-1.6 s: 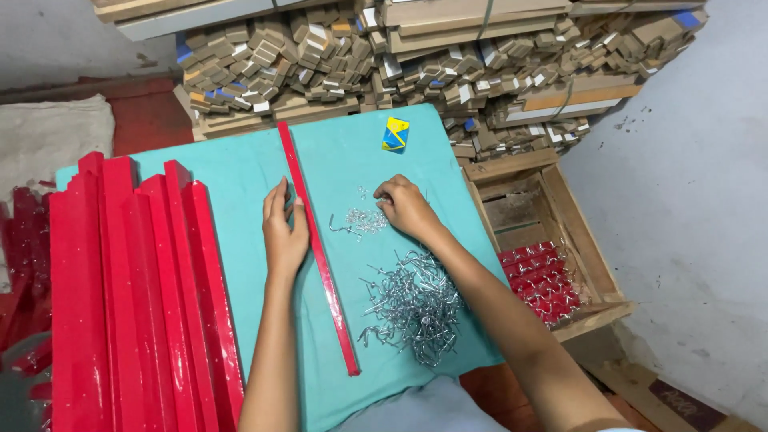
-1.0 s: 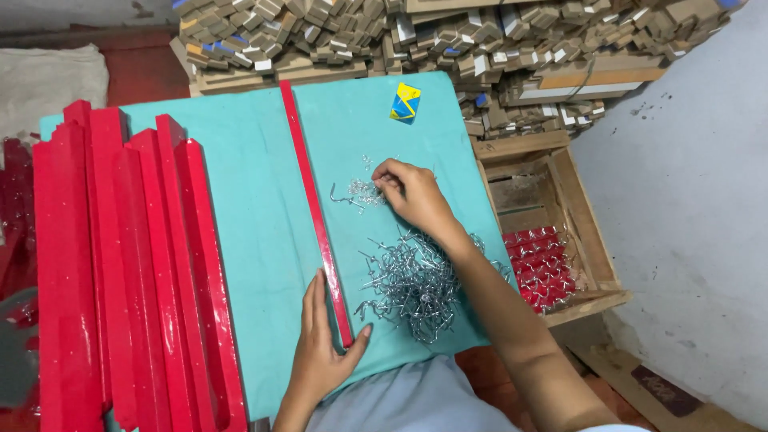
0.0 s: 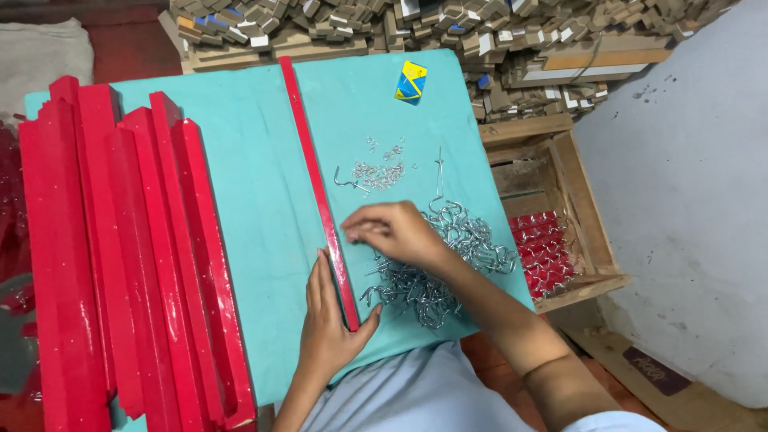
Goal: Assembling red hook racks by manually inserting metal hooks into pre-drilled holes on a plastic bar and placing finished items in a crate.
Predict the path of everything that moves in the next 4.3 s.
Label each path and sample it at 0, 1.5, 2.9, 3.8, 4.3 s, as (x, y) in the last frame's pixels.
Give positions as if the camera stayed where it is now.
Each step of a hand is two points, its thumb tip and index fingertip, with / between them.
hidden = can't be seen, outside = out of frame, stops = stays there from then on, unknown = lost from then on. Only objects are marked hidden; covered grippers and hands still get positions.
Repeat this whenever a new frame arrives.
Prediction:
small screw eye: (344, 229) (345, 273) (338, 269) stops
left hand: (379, 307)/(321, 253) (374, 309)/(327, 254) (374, 306)/(327, 257) (371, 306)/(324, 256) (367, 320)/(328, 257)
right hand: (351, 237)/(340, 226) (348, 272)/(348, 271) (342, 279)/(329, 262) (340, 275)/(335, 276) (336, 279)/(354, 283)

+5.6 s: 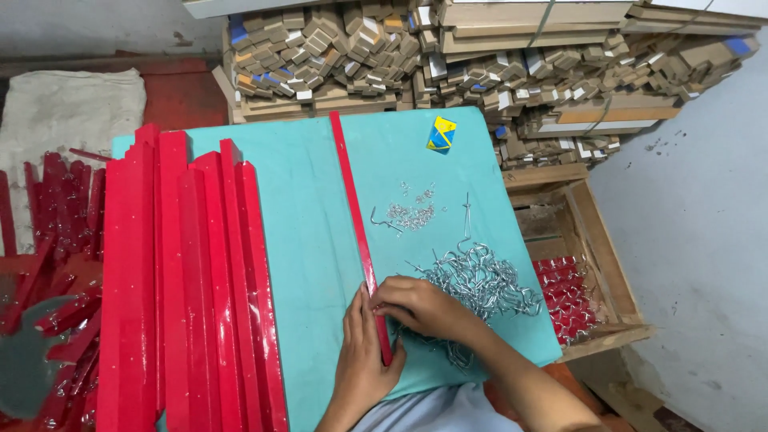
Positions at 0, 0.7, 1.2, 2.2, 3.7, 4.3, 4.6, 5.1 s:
red plastic bar: (360, 236) (361, 237) (361, 236) (360, 233) (342, 239) (346, 240) stops
small screw eye: (374, 307) (375, 308) hidden hidden (335, 315) (338, 315) hidden hidden
metal screw hook: hidden hidden hidden hidden hidden (468, 246) (415, 309) (392, 341)
left hand: (400, 342)/(364, 289) (403, 350)/(366, 291) (403, 340)/(364, 288) (401, 339)/(366, 290) (361, 334)/(333, 297) (362, 328)/(337, 290) (369, 325)/(352, 285) (362, 326)/(348, 287)
right hand: (380, 308)/(371, 309) (374, 310)/(388, 313) (379, 311)/(377, 308) (378, 311)/(375, 305) (445, 256)/(446, 244) (469, 249)/(471, 245) (416, 298)/(420, 294) (395, 342)/(396, 345)

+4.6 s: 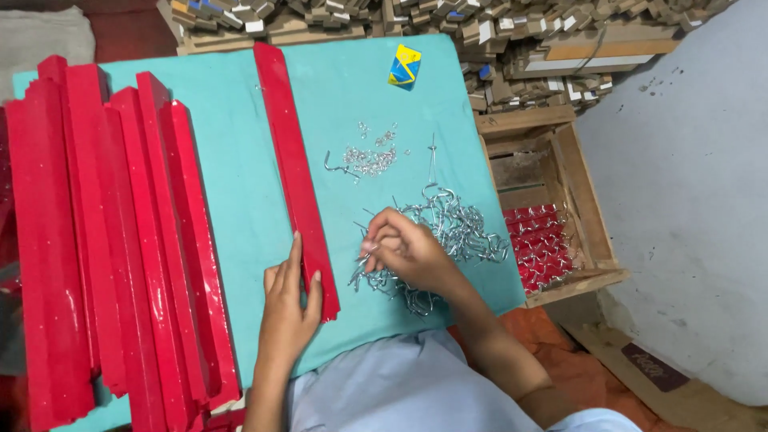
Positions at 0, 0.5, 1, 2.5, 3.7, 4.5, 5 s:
metal screw hook: (364, 259) (343, 293) (342, 295) (338, 304) stops
metal screw hook: hidden hidden hidden (387, 229) (328, 237) (308, 240) (316, 241)
left hand: (318, 278)/(298, 236) (312, 279)/(295, 238) (314, 279)/(296, 239) (318, 270)/(286, 224) (313, 264)/(290, 223) (316, 268)/(303, 239) (312, 267)/(285, 225)
right hand: (364, 248)/(369, 243) (346, 294)/(348, 296) (346, 296)/(353, 304) (377, 246)/(381, 248) (337, 236)/(331, 235) (315, 246)/(308, 247) (334, 238)/(326, 209)

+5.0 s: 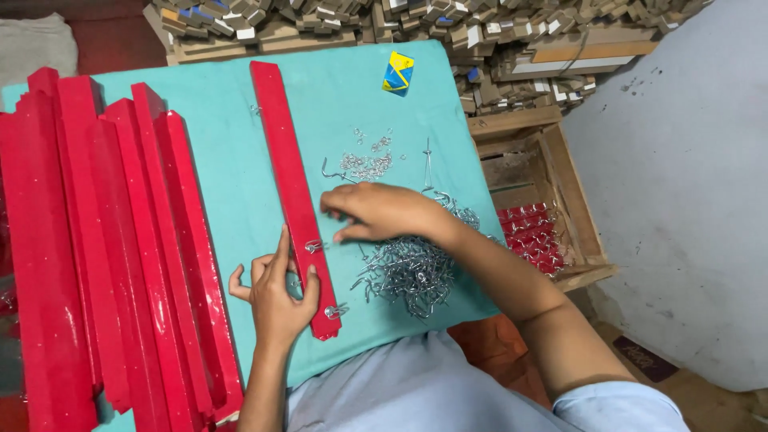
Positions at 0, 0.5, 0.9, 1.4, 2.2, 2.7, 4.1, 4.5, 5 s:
metal screw hook: (336, 311) (347, 322) stops
metal screw hook: (316, 246) (325, 258) stops
metal screw hook: hidden (374, 233) (359, 211) (316, 196) (316, 193) (314, 191) hidden hidden (305, 193)
left hand: (312, 271)/(285, 231) (324, 269)/(288, 231) (327, 267)/(295, 232) (330, 267)/(295, 231) (328, 267)/(295, 232) (327, 266)/(295, 232) (323, 258)/(291, 231) stops
right hand: (334, 242)/(325, 214) (380, 238)/(383, 233) (357, 217)/(360, 213) (316, 210)/(308, 190) (318, 193)/(319, 195) (315, 188)/(321, 192) (311, 198)/(302, 192) (315, 196)/(297, 195) (297, 216)/(305, 189)

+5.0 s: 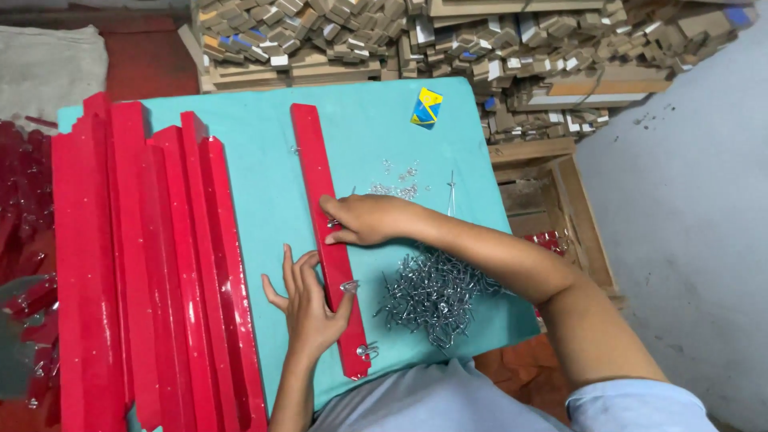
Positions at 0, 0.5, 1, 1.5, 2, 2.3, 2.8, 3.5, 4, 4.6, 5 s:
red plastic bar: (329, 240) (329, 239) (335, 248) stops
metal screw hook: hidden (427, 243) (428, 215) (333, 174) (340, 172) (340, 171) (329, 175) stops
metal screw hook: hidden hidden hidden hidden hidden hidden hidden hidden hidden (450, 225) (423, 203)
left hand: (352, 287)/(323, 263) (351, 288)/(322, 264) (359, 295)/(327, 274) (366, 296)/(328, 279) (365, 294)/(328, 278) (364, 295)/(328, 264) (361, 295)/(329, 266) (360, 293)/(327, 269) stops
right hand: (327, 244)/(334, 218) (427, 251)/(426, 245) (419, 221)/(424, 212) (331, 177)/(334, 175) (341, 171)/(341, 175) (335, 170)/(340, 173) (331, 174)/(342, 174) (338, 175)/(328, 177) (425, 190)/(426, 183) (456, 227)/(445, 223) (428, 202)/(430, 199)

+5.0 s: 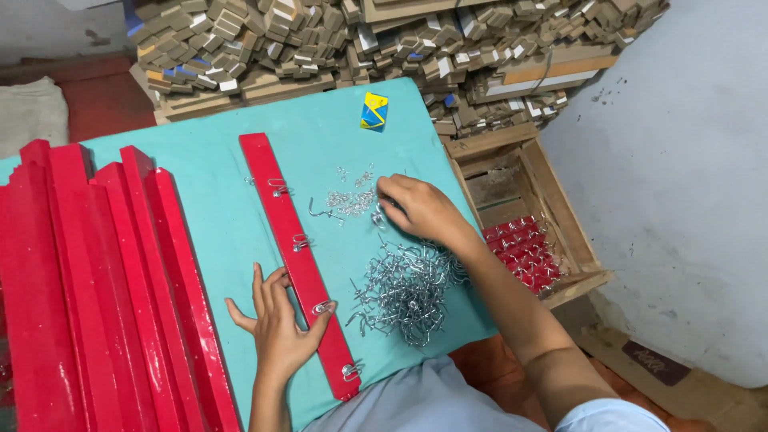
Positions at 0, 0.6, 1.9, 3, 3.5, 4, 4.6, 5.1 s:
metal screw hook: (379, 204) (291, 148) (268, 132) (262, 142) hidden hidden hidden hidden
metal screw hook: (378, 220) (304, 174) (306, 177) (306, 177) (306, 177) (306, 177) (306, 177) hidden
right hand: (384, 203)/(385, 199) (297, 150)/(282, 151) (268, 133)/(272, 136) (276, 137)/(275, 141) (285, 138)/(275, 145) (272, 140)/(272, 145) (274, 143)/(266, 144) (275, 166)/(248, 133)

